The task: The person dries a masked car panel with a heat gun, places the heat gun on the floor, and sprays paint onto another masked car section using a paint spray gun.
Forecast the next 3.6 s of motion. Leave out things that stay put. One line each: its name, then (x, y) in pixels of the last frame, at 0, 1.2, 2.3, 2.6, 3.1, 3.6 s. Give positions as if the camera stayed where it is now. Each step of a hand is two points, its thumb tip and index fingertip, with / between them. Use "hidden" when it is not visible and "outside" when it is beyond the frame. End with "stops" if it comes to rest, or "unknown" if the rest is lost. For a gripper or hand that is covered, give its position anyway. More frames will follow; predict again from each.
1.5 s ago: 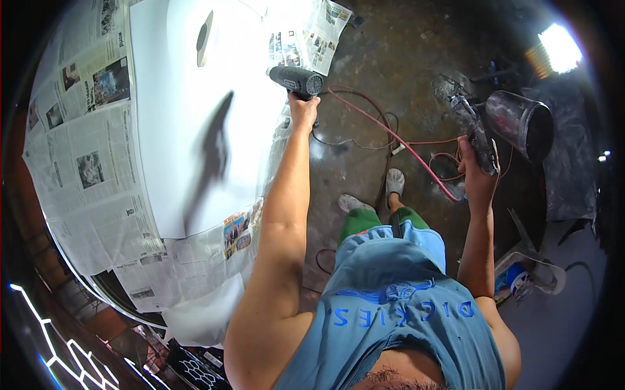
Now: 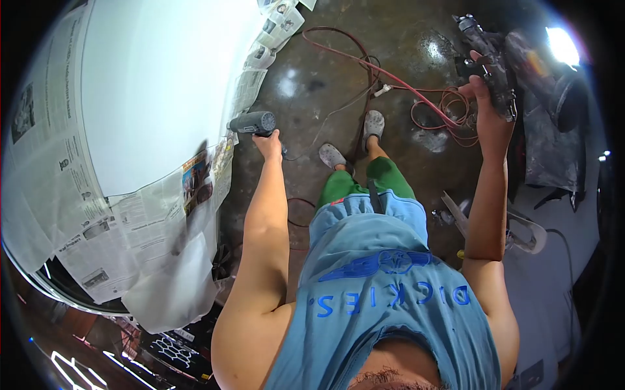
dark grey heat gun: (254, 124) (243, 122) (334, 103) (370, 124) (417, 131) (413, 133)
paint spray gun with metal cup: (503, 78) (601, 204) (484, 311) (467, 319) (449, 220) (443, 213)
round paint cup lid: (571, 100) hidden hidden hidden (457, 229) (456, 224)
red air hose: (395, 80) (462, 104) hidden hidden (452, 196) (441, 185)
left hand: (278, 129)/(259, 129) (269, 131)/(252, 128) (343, 128)/(333, 113) (363, 141)/(361, 130) (414, 147)/(413, 135) (414, 147)/(411, 139)
right hand: (472, 78)/(474, 64) (591, 192)/(591, 181) (443, 374)/(440, 376) (465, 318)/(458, 317) (442, 213)/(440, 214) (437, 209)/(436, 212)

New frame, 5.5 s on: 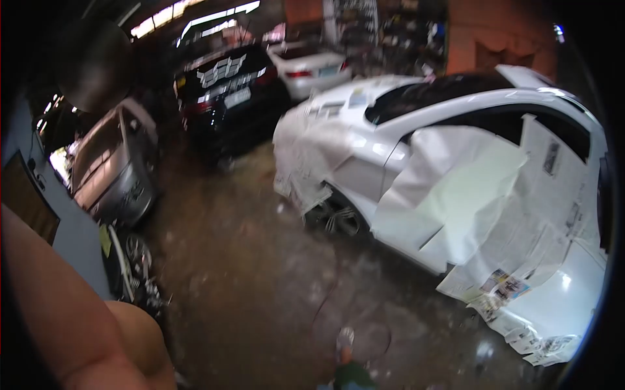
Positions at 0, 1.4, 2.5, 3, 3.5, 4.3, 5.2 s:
paint spray gun with metal cup: hidden (272, 226) (243, 190) (261, 185) (267, 188) (263, 184) (261, 180)
round paint cup lid: hidden (282, 218) (248, 191) (263, 188) (269, 189) (262, 184) (260, 180)
red air hose: (376, 317) (291, 247) (247, 198) (251, 188) (249, 190) (247, 183) (247, 180)
right hand: (398, 386)/(409, 380) (262, 229)/(265, 234) (237, 187)/(239, 192) (256, 182)/(260, 186) (263, 185)/(265, 190) (261, 181)/(261, 185) (260, 178)/(262, 181)

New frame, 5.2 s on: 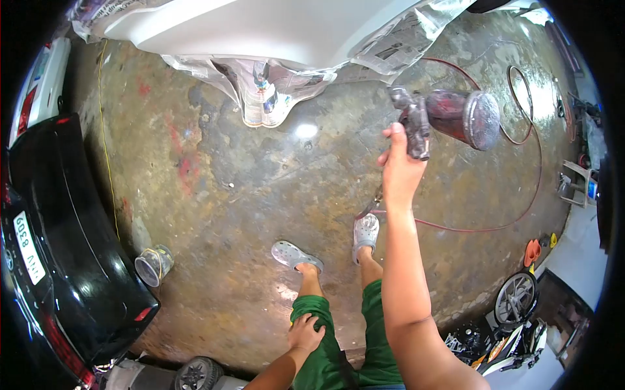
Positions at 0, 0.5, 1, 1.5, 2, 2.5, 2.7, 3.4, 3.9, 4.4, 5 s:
paint spray gun with metal cup: (426, 119) (426, 110) (407, 117) (461, 162) (489, 96) (544, 82) (563, 82) (559, 56) hidden hidden (297, 34)
round paint cup lid: (482, 121) (491, 106) (480, 106) (540, 179) (558, 90) hidden hidden hidden hidden hidden (478, 9)
red air hose: (537, 185) (554, 185) (577, 207) hidden hidden hidden hidden hidden hidden hidden hidden
left hand: (324, 327)/(316, 317) (326, 325)/(318, 316) (317, 330)/(307, 318) (282, 359)/(268, 341) (257, 362)/(257, 356) (252, 353)/(247, 342) (250, 346)/(245, 334) (245, 349)/(239, 336) (251, 342)/(243, 327) (238, 350)/(236, 340) (213, 329)/(206, 315)
right hand: (395, 127)/(397, 122) (395, 129)/(398, 129) (368, 150)/(378, 141) (403, 180)/(407, 174) (441, 131)/(429, 130) (526, 91)/(509, 101) (566, 110)/(534, 114) (564, 78)/(535, 88) unknown

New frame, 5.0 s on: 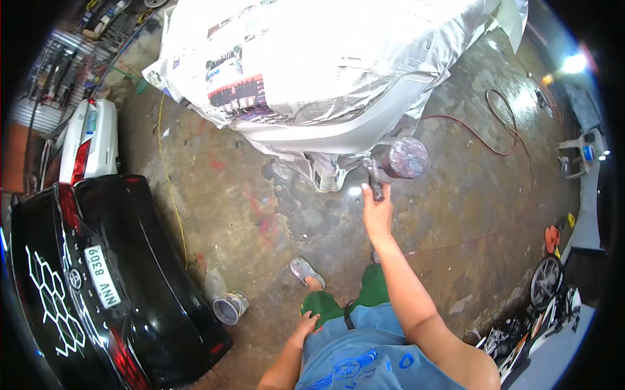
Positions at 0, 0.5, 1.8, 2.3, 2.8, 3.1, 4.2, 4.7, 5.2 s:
paint spray gun with metal cup: (382, 171) (347, 183) (355, 197) (325, 194) (331, 191) (290, 200) outside outside (310, 379)
round paint cup lid: (408, 157) (379, 179) (378, 202) (351, 190) (356, 188) (310, 188) outside outside (302, 384)
red air hose: (530, 171) (430, 185) (410, 199) (400, 203) (412, 199) (425, 202) (504, 357) (514, 355) (491, 353)
left hand: (319, 314)/(309, 311) (280, 309)/(274, 303) (305, 316)/(296, 303) (304, 317)/(295, 304) (288, 316)/(281, 307) (278, 297)/(279, 292) outside outside outside/(306, 383)
right hand: (364, 186)/(373, 184) (329, 194)/(334, 195) (341, 195)/(342, 196) (312, 204)/(319, 202) (313, 200)/(323, 199) (275, 216)/(288, 208) outside/(338, 381) outside/(335, 383) (313, 378)/(316, 365)

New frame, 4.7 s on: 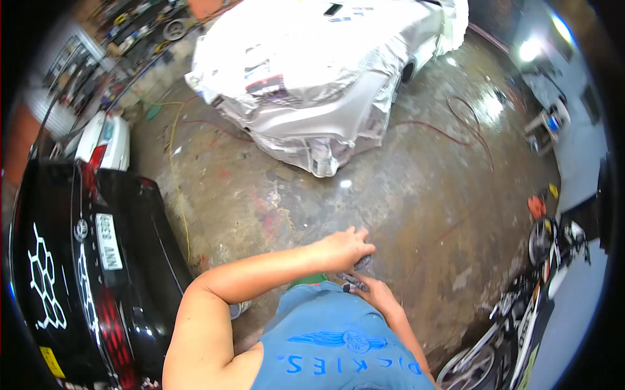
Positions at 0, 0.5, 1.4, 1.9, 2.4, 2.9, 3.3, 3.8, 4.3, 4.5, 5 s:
paint spray gun with metal cup: (355, 276) (328, 257) (323, 207) (261, 166) (220, 138) (184, 142) (174, 125) (156, 121) (177, 83) (184, 78) (190, 82)
round paint cup lid: (361, 259) (323, 238) (334, 201) (269, 160) (223, 132) (187, 138) (175, 122) (154, 122) (176, 83) (181, 77) (185, 81)
red air hose: (488, 161) (452, 139) (347, 108) (297, 94) (228, 112) (193, 129) (183, 115) (174, 108) (183, 77) (175, 83) (182, 87)
left hand: (349, 267)/(368, 252) (320, 265)/(327, 227) (193, 249)/(199, 255) (165, 213)/(168, 218) (154, 199)/(157, 204) (141, 144)/(143, 147) (143, 126)/(145, 129) (147, 105)/(150, 106) (156, 102)/(160, 101) (159, 102)/(163, 102) (162, 100)/(165, 100)
right hand: (352, 292)/(354, 275) (330, 276)/(331, 262) (303, 201)/(310, 212) (250, 165)/(254, 176) (213, 140)/(215, 152) (184, 137)/(184, 147) (171, 123)/(173, 131) (156, 118)/(156, 124) (174, 83)/(176, 86) (182, 78)/(183, 81) (191, 81)/(191, 84)

